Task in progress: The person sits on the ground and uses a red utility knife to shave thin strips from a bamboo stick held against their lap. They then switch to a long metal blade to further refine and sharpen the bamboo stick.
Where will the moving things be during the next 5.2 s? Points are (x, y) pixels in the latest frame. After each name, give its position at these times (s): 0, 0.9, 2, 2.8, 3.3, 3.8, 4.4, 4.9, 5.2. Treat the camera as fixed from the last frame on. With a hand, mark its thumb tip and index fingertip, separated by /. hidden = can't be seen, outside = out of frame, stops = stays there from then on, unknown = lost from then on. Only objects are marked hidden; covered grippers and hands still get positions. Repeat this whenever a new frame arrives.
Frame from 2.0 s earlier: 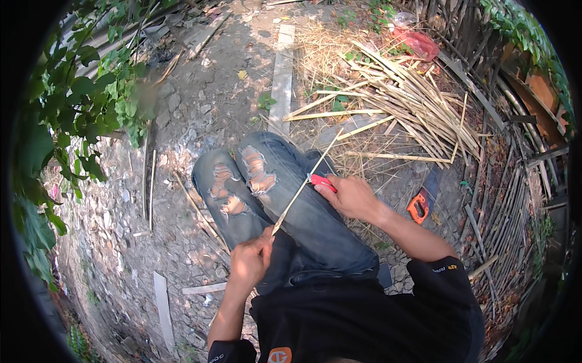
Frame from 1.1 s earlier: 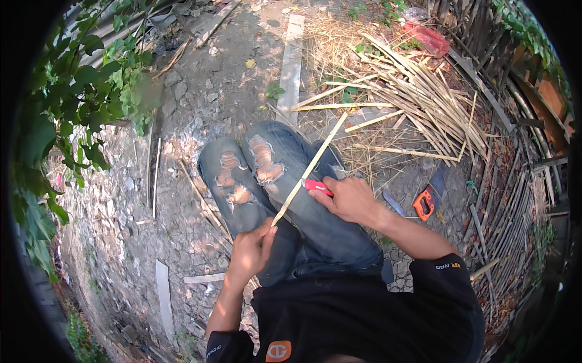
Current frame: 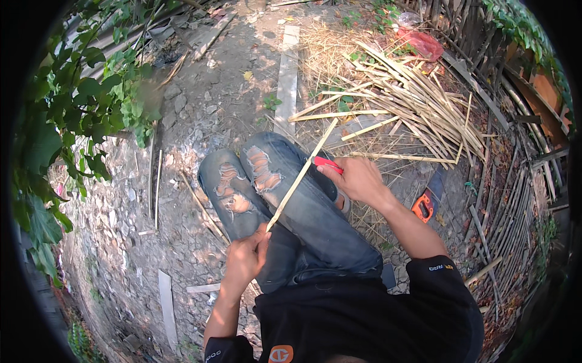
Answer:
thin shaved bamboo strip: (284, 203) (274, 211) (274, 212) (290, 193) (287, 201) (275, 226) (287, 203) (269, 223) (286, 202)
red utility knife: (327, 164) (373, 126) (370, 126) (313, 194) (308, 194) (363, 140) (312, 192) (366, 148) (322, 189)
left hand: (267, 237)/(263, 227) (253, 249)/(251, 241) (255, 246)/(252, 239) (282, 210)/(280, 212) (276, 226)/(272, 229) (254, 257)/(255, 261) (279, 225)/(271, 231) (249, 250)/(243, 255) (278, 220)/(272, 222)
right hand: (322, 171)/(341, 178) (367, 126)/(373, 142) (361, 125)/(366, 144) (307, 198)/(323, 203) (303, 199)/(322, 203) (360, 143)/(364, 160) (307, 193)/(325, 202) (361, 147)/(371, 166) (315, 194)/(333, 203)

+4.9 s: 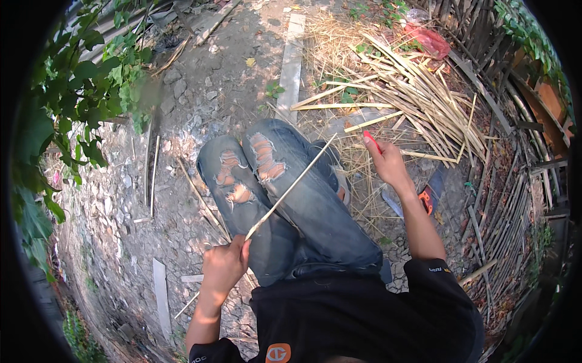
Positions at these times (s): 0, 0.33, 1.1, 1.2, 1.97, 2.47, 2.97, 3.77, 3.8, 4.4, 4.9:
thin shaved bamboo strip: (269, 213) (287, 193) (271, 211) (267, 216) (310, 181) (306, 171) (174, 215) (213, 234) (213, 233) (210, 227) (205, 224)
red utility knife: (371, 142) (325, 181) (400, 129) (415, 132) (371, 116) (400, 83) (422, 98) (382, 143) (379, 141) (338, 116) (319, 114)
left hand: (247, 241)/(241, 246) (279, 211)/(272, 212) (251, 240)/(248, 231) (246, 245)/(244, 236) (272, 236)/(270, 228) (222, 263)/(229, 266) (205, 294)/(210, 293) (248, 279)/(241, 274) (248, 279)/(241, 273) (246, 281)/(240, 275) (249, 290)/(242, 285)
right hand: (366, 140)/(376, 159) (319, 186)/(335, 195) (398, 126)/(400, 145) (411, 127)/(408, 147) (351, 112)/(339, 123) (380, 77)/(370, 89) (406, 91)/(400, 99) (374, 146)/(379, 144) (373, 146)/(378, 144) (341, 121)/(342, 117) (312, 116)/(316, 113)

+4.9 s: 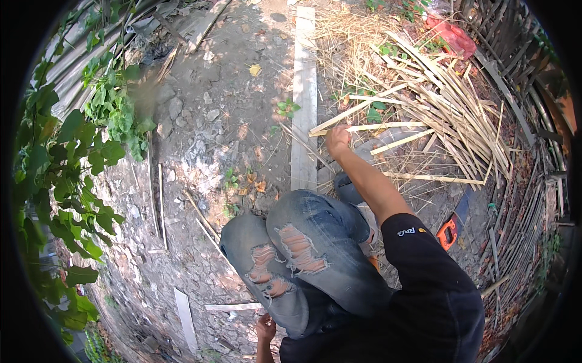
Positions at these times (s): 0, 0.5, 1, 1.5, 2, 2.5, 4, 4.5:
thin shaved bamboo strip: (224, 258) (219, 246) (227, 261) (204, 264) stops
red utility knife: (340, 133) (320, 132) (321, 112) hidden (486, 164) (519, 158) hidden (373, 296)
wider bamboo strip: (358, 107) (373, 100) (366, 98) (336, 52) (267, 147) (175, 298) (238, 245) (257, 240)
long metal blade with wooden handle: (419, 235) (419, 235) (419, 235) (419, 235) (419, 235) hidden (467, 204) (481, 225)
left hand: (275, 319)/(267, 314) (277, 316)/(268, 310) (276, 313)/(271, 309) (205, 278)/(202, 270) (150, 286)/(157, 245) (130, 267)/(122, 252) (125, 189)/(167, 170) (154, 160)/(208, 155)
right hand: (332, 136)/(337, 131) (329, 131)/(324, 122) (335, 114)/(328, 109) outside (536, 109)/(531, 130) (525, 149)/(511, 127) (477, 230)/(483, 226) (410, 269)/(384, 243)

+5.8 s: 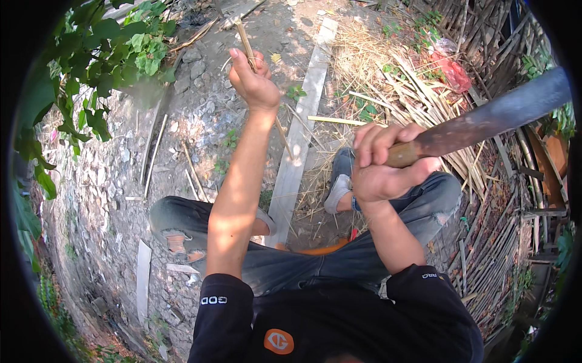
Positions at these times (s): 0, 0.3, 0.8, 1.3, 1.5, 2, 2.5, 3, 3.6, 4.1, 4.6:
wider bamboo strip: (266, 102) (269, 84) (258, 94) (263, 94) (267, 91) (272, 100) (270, 105) (276, 100) (272, 104) (264, 99) (270, 99)
long metal blade with wooden handle: (477, 124) (299, 145) (392, 71) (301, 138) (304, 145) (406, 98) (299, 142) (294, 147) (313, 185) (303, 113) (407, 54)
left hand: (226, 49)/(259, 61) (239, 48)/(269, 65) (201, 56)/(238, 63) (226, 52)/(257, 69) (234, 52)/(263, 69) (235, 50)/(261, 63) (225, 53)/(251, 66) (239, 49)/(262, 63) (223, 59)/(254, 67) (223, 48)/(247, 76) (232, 46)/(252, 79)
right hand: (443, 166)/(401, 131) (312, 154)/(305, 171) (401, 117)/(364, 135) (316, 157)/(312, 179) (322, 156)/(319, 178) (377, 153)/(344, 154) (317, 156)/(308, 179) (307, 170)/(307, 189) (316, 188)/(312, 203) (317, 149)/(309, 172) (415, 89)/(369, 107)

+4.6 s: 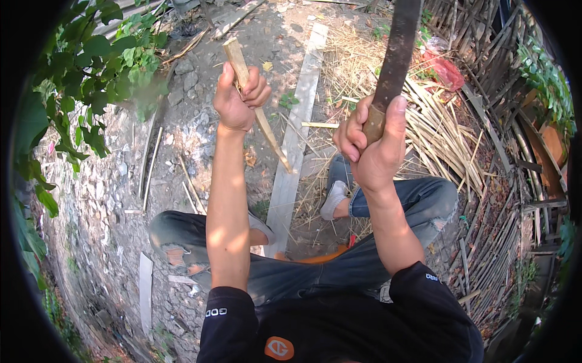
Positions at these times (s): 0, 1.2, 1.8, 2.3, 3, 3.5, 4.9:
wider bamboo strip: (259, 114) (253, 119) (260, 117) (256, 118) (259, 122) (241, 127) (234, 136)
long metal blade with wooden handle: (397, 59) (318, 109) (358, 104) (319, 131) (288, 162) (291, 178) (278, 178)
left hand: (218, 63)/(241, 95) (203, 67)/(228, 98) (218, 60)/(240, 96) (208, 62)/(232, 96) (214, 65)/(237, 98) (183, 77)/(212, 105) (166, 96)/(199, 120)
right hand: (405, 98)/(359, 119) (317, 166)/(308, 182) (337, 164)/(319, 179) (310, 184)/(303, 194) (296, 198)/(295, 206) (298, 199)/(298, 213) (286, 187)/(284, 198)

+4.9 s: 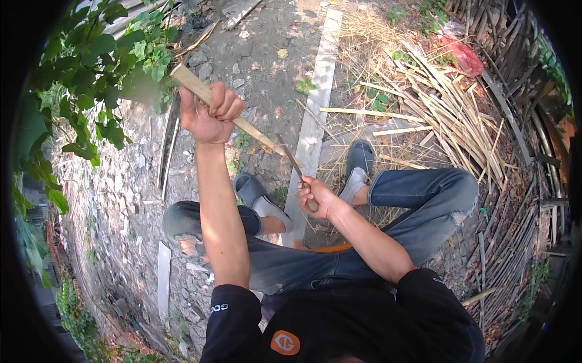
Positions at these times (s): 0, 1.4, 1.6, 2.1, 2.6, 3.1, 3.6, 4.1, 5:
wider bamboo strip: (243, 124) (247, 120) (241, 129) (243, 128) (263, 135) (264, 134) (248, 140) (288, 196) (286, 118)
long metal blade with wooden handle: (294, 165) (302, 168) (288, 165) (297, 147) (288, 120) (292, 121) (373, 35) (302, 132) (285, 63)
left hand: (171, 89)/(207, 110) (188, 87)/(220, 109) (172, 100)/(209, 118) (174, 104)/(217, 121) (201, 105)/(242, 131) (202, 107)/(243, 130) (177, 122)/(222, 137) (268, 250)/(283, 206) (310, 195)/(302, 166)
right hand: (302, 174)/(300, 186) (308, 181)/(303, 191) (297, 180)/(295, 190) (312, 173)/(314, 184) (288, 140)/(291, 149) (286, 137)/(291, 148) (337, 62)/(337, 72) (303, 152)/(302, 160) (290, 140)/(305, 132)

